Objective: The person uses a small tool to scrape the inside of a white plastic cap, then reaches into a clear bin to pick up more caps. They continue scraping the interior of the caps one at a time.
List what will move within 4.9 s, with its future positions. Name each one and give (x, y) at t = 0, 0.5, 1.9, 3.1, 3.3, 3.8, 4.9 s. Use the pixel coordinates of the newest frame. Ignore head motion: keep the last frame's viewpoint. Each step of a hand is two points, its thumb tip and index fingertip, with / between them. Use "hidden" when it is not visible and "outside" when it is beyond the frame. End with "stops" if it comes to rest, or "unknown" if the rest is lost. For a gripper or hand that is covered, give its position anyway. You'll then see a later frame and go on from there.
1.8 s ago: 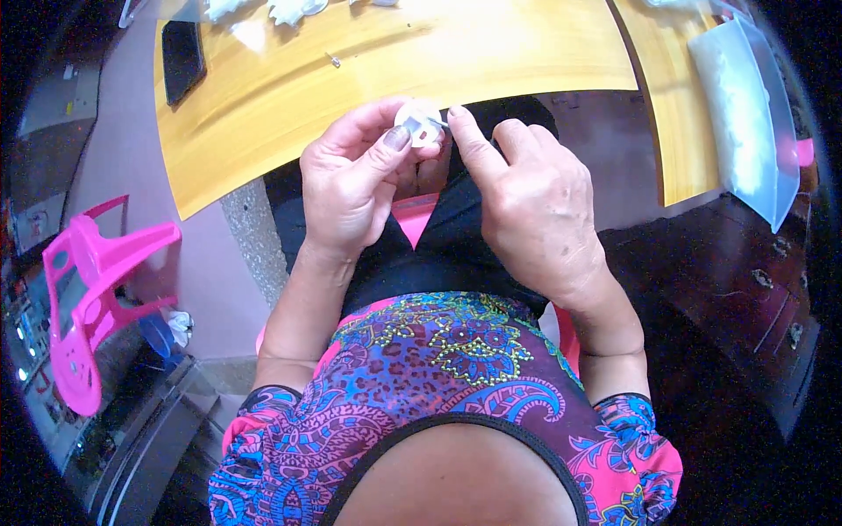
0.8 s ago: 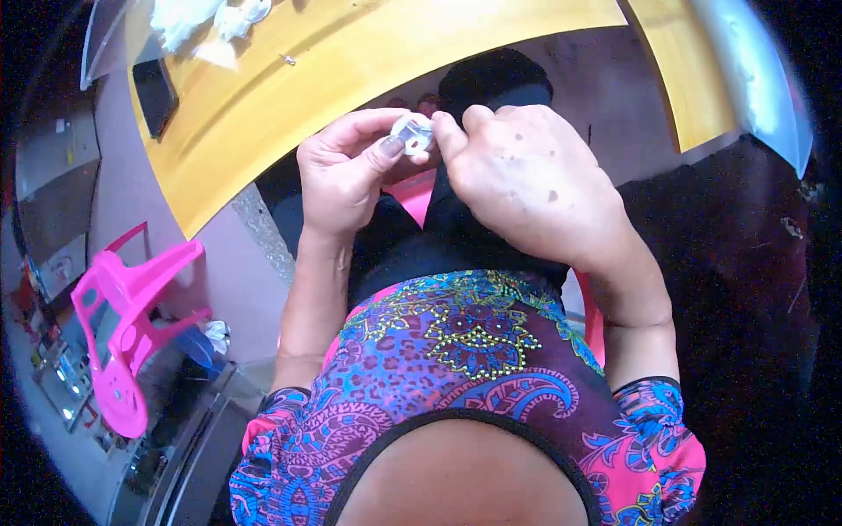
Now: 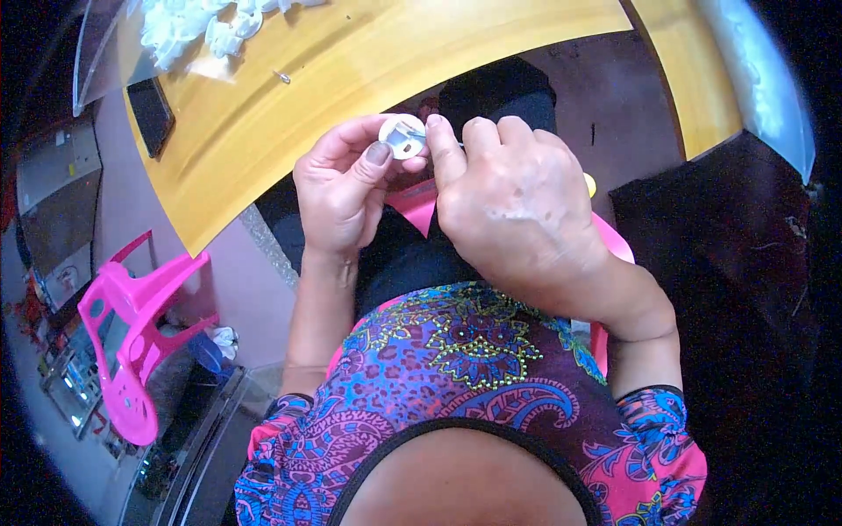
small metal scraper with yellow handle: (460, 145) (413, 127) (407, 148) (457, 160) (418, 163) hidden (435, 131)
white plastic cap: (403, 135) (382, 131) (392, 136) (398, 152) (404, 156) (425, 158) (386, 132)
left hand: (381, 146)/(392, 118) (368, 146)/(367, 101) (390, 148)/(385, 118) (369, 143)/(398, 120) (383, 148)/(404, 128) (413, 150)/(424, 138) (359, 146)/(370, 115)
right hand: (468, 183)/(452, 124) (470, 173)/(434, 121) (441, 174)/(446, 151) (454, 195)/(440, 148) (470, 197)/(437, 147) (479, 198)/(455, 158) (503, 165)/(454, 123)

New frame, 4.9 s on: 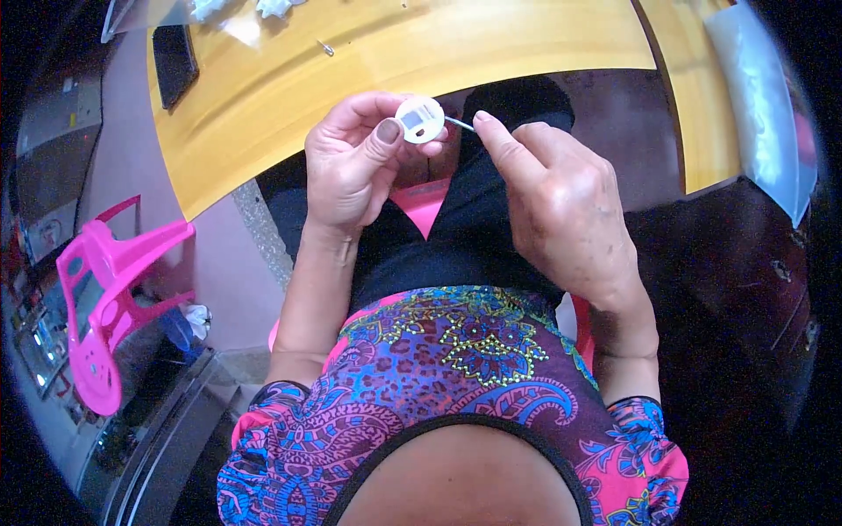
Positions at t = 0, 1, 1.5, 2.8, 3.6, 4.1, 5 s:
small metal scraper with yellow handle: (467, 126) (461, 114) (451, 122) (504, 103) (441, 130) (444, 131) (444, 122)
white plastic cap: hidden (257, 1) outside (487, 148) (409, 116) (415, 118) (418, 115)
right hand: (524, 170)/(488, 121) (515, 157)/(483, 109) (494, 168)/(476, 120) (501, 140)/(486, 114) (492, 179)/(453, 118) (504, 164)/(449, 107) (490, 169)/(456, 102)

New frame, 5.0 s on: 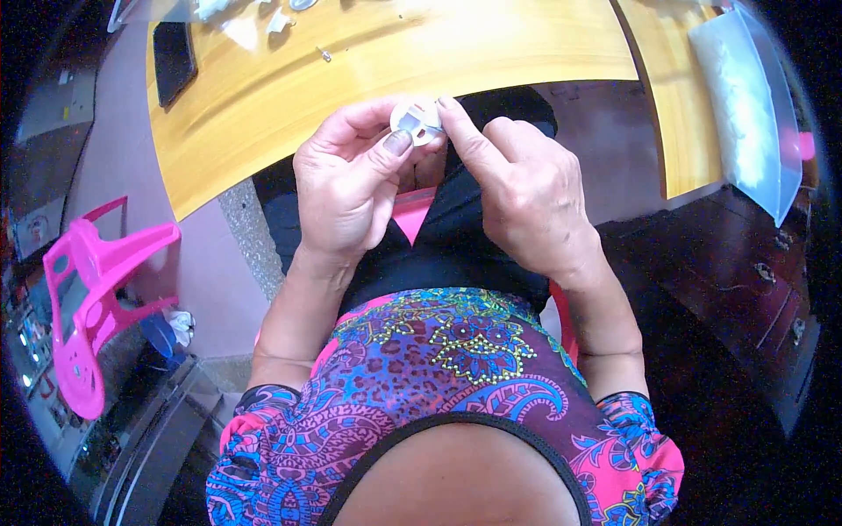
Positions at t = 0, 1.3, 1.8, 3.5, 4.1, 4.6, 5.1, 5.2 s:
small metal scraper with yellow handle: (438, 129) (450, 127) (446, 128) (458, 128) (449, 137) (456, 149) (450, 134) (449, 135)
white plastic cap: (416, 121) (422, 125) (423, 127) (421, 128) (431, 132) (440, 149) (423, 129) (423, 127)
left hand: (401, 136)/(407, 104) (410, 142)/(418, 96) (412, 141)/(417, 99) (407, 138)/(416, 100) (411, 141)/(424, 106) (426, 159)/(436, 128) (409, 139)/(421, 98) (411, 137)/(423, 94)
right hand: (480, 174)/(450, 110) (501, 161)/(463, 112) (487, 174)/(466, 120) (497, 174)/(484, 124) (497, 182)/(474, 128) (486, 193)/(488, 160) (494, 180)/(474, 130) (498, 176)/(470, 126)

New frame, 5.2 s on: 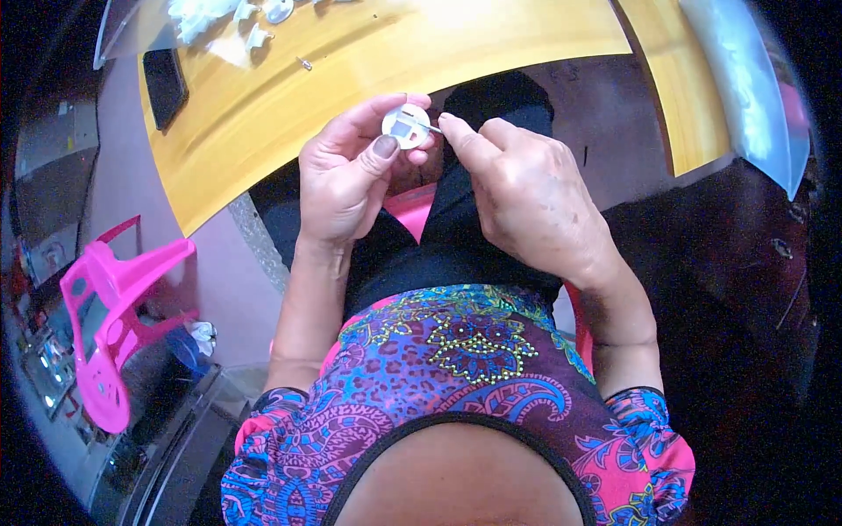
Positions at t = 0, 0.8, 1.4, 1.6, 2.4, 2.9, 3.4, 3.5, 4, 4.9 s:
small metal scraper with yellow handle: (434, 130) (422, 134) (424, 135) (421, 137) (427, 143) (463, 157) (431, 160) (426, 143) (431, 134) (431, 138)
white plastic cap: (405, 126) (408, 123) (402, 128) (405, 131) (406, 144) (412, 146) (420, 153) (406, 136) (403, 130) (411, 138)
left hand: (395, 137)/(403, 92) (405, 139)/(396, 98) (387, 134)/(401, 97) (388, 135)/(405, 100) (384, 140)/(414, 117) (384, 141)/(418, 116) (404, 148)/(427, 124) (381, 134)/(407, 106) (378, 139)/(396, 105) (391, 144)/(408, 117)
right hand: (489, 168)/(454, 119) (451, 181)/(446, 133) (468, 172)/(450, 124) (457, 175)/(450, 132) (468, 186)/(458, 145) (454, 188)/(455, 152) (459, 202)/(468, 185) (474, 187)/(458, 147) (478, 182)/(454, 125) (458, 186)/(470, 167)

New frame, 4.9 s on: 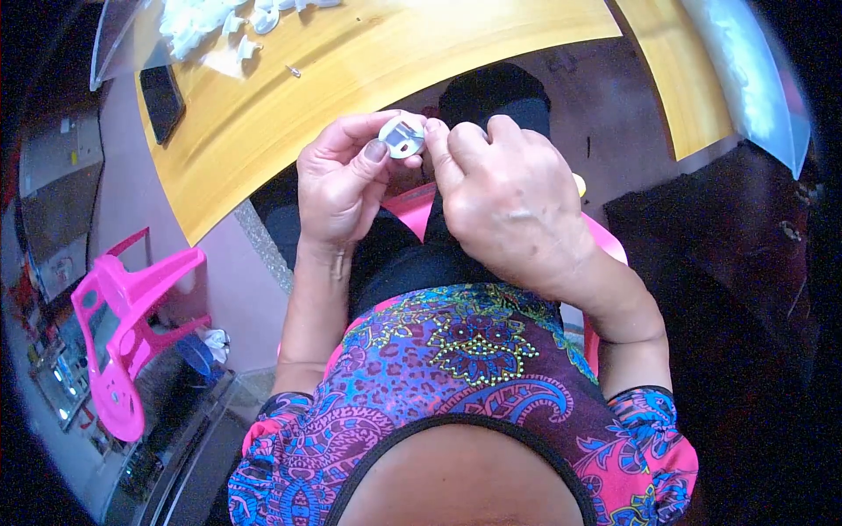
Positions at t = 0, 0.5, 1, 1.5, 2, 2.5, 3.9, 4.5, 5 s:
small metal scraper with yellow handle: (421, 135) (435, 139) (467, 145) (426, 147) (419, 154) (421, 142) (453, 103) (401, 127) (399, 132)
white plastic cap: (401, 137) (420, 140) (406, 132) (401, 127) (397, 129) (409, 133) hidden hidden hidden
white plastic cap: (246, 47) (246, 47) (246, 47) (246, 47) (246, 47) (246, 47) (424, 134) (356, 122) (370, 128)
left hand: (382, 144)/(397, 117) (403, 143)/(417, 120) (377, 137)/(399, 112) (374, 132)/(392, 105) (365, 129)/(394, 104) (383, 132)/(404, 107) (391, 154)/(426, 134) (353, 161)/(328, 93) (370, 163)/(355, 102)
right hand: (451, 181)/(461, 162) (473, 178)/(457, 141) (477, 177)/(458, 124) (477, 185)/(449, 138) (477, 187)/(442, 143) (455, 172)/(453, 140) (441, 122)/(422, 118) (469, 155)/(409, 113) (455, 170)/(404, 118)

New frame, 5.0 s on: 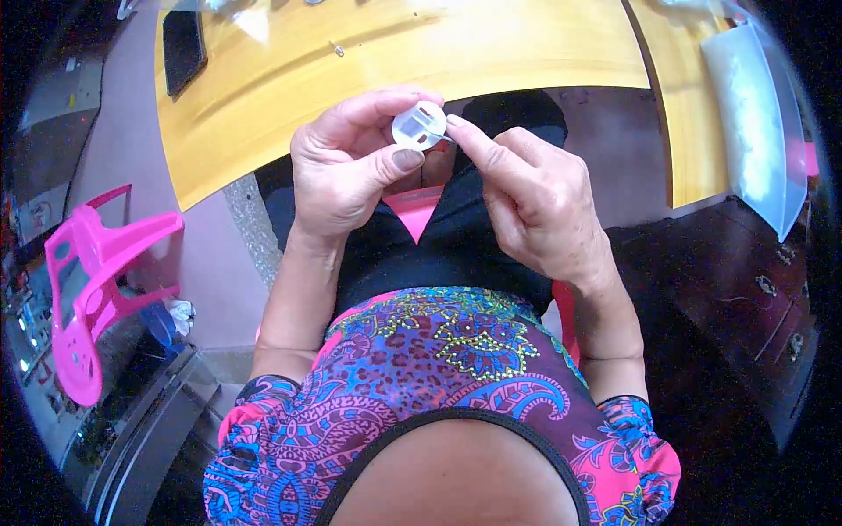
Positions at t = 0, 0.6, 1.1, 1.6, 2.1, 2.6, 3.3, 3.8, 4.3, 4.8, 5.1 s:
small metal scraper with yellow handle: (445, 137) (451, 136) (463, 125) (460, 131) (459, 129) (458, 130) (490, 156) (472, 149) (473, 152) (472, 144) (464, 136)
white plastic cap: (420, 126) (429, 133) (426, 121) (432, 124) (432, 124) (434, 126) (435, 136) (449, 149) (439, 143) (443, 139) (434, 129)
left hand: (418, 161)/(415, 99) (432, 166)/(425, 103) (415, 142)/(420, 91) (419, 139)/(424, 96) (419, 141)/(424, 98) (425, 149)/(426, 102) (433, 155)/(430, 112) (444, 164)/(453, 123) (422, 149)/(442, 112) (434, 153)/(445, 112) (426, 150)/(429, 103)
right hand: (488, 184)/(456, 125) (504, 178)/(459, 123) (505, 170)/(473, 125) (516, 181)/(483, 123) (514, 180)/(480, 120) (512, 180)/(480, 120) (488, 188)/(474, 127) (510, 203)/(495, 153) (512, 198)/(500, 147) (514, 192)/(497, 143) (508, 179)/(483, 136)

